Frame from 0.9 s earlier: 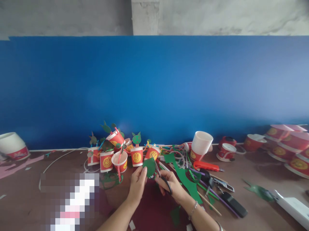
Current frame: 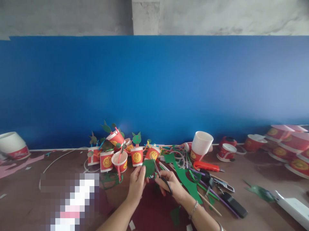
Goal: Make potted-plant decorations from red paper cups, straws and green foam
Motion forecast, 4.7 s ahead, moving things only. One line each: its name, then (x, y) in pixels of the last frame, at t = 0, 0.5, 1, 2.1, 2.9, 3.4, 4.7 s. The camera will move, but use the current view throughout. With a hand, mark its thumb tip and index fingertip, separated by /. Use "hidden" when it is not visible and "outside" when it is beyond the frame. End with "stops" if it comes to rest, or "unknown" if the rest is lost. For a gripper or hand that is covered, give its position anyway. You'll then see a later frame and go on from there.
left hand: (146, 166)/(145, 176) (151, 169)/(150, 178) (152, 170)/(150, 178) (151, 168)/(149, 177) (150, 168)/(148, 176) (147, 167)/(148, 173) (152, 169)/(152, 178)

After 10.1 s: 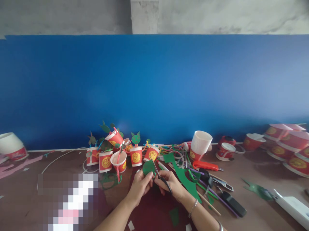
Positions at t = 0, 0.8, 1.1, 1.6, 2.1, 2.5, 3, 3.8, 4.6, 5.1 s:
black-handled scissors: (161, 178) (161, 178) (161, 178) (161, 178) (162, 177) (161, 177) (162, 177) (163, 177) (165, 177) (169, 169)
left hand: (153, 172)/(153, 177) (152, 171)/(151, 176) (152, 171)/(151, 177) (150, 169)/(149, 177) stops
right hand: (153, 181)/(156, 184) (153, 182)/(157, 184) (153, 181)/(158, 184) (153, 180)/(157, 183) (153, 181)/(158, 184) (153, 181)/(158, 183) (154, 181)/(159, 184) (156, 181)/(159, 184) (158, 181)/(163, 186) (162, 169)/(164, 172)

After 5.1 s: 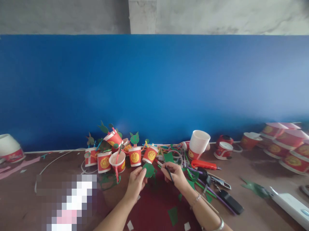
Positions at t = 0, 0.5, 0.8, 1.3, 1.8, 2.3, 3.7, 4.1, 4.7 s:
black-handled scissors: (168, 169) (158, 175) (170, 167) (176, 162) (171, 167) (160, 170) (169, 177) stops
rounded green foam piece: (149, 170) (143, 168) (149, 174) (150, 180) (151, 187) hidden (157, 203) stops
red paper cup with yellow straw: (151, 154) (151, 154) (151, 154) (151, 154) (151, 154) (151, 154) (151, 154) (151, 154) (154, 166)
left hand: (147, 168)/(146, 177) (141, 165)/(141, 171) (148, 171)/(145, 182) (147, 187)/(156, 182) (151, 187)/(156, 182) (163, 209)/(170, 199) (147, 197)/(160, 196) (147, 197)/(159, 196) (141, 185)/(147, 186)
right hand: (161, 169)/(162, 171) (158, 178)/(154, 173) (166, 164)/(168, 161) (169, 162)/(173, 157) (164, 163)/(170, 163) (161, 174)/(159, 169) unknown

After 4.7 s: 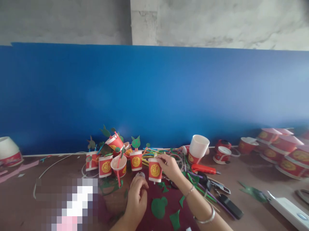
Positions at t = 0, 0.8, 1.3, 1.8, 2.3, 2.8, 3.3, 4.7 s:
thin white tape roll: (177, 160) (177, 160) (175, 157) (172, 151) (171, 152) (175, 148) (168, 168) (173, 170)
left hand: (142, 190)/(148, 191) (145, 187)/(151, 185) (146, 187)/(151, 185) (153, 181)/(156, 181) (158, 163)/(158, 165) (150, 163)/(151, 159) (154, 160)/(159, 156) (160, 164)/(159, 158)
right hand: (158, 159)/(154, 160) (182, 158)/(179, 153) (180, 152)/(179, 151) (172, 155)/(172, 155) (173, 154)/(172, 155) (177, 151)/(175, 149) (168, 160)/(164, 161) (168, 160)/(171, 168)

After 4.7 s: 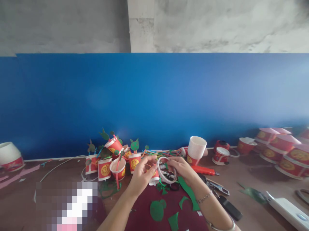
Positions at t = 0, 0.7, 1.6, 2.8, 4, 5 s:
red paper cup with yellow straw: (153, 172) (152, 172) (153, 173) (152, 173) (160, 183) (156, 169)
thin white tape roll: (167, 170) (154, 163) (160, 167) hidden (182, 169) (182, 169)
left hand: (157, 165)/(157, 160) (152, 161)/(152, 163) (154, 163)/(154, 166) (151, 159)/(151, 163) (152, 169)/(156, 167) (163, 174)/(157, 161)
right hand: (165, 161)/(169, 169) (153, 168)/(154, 176) (161, 166)/(167, 174) (172, 164)/(169, 163) (163, 159)/(164, 163) (163, 158)/(164, 161)

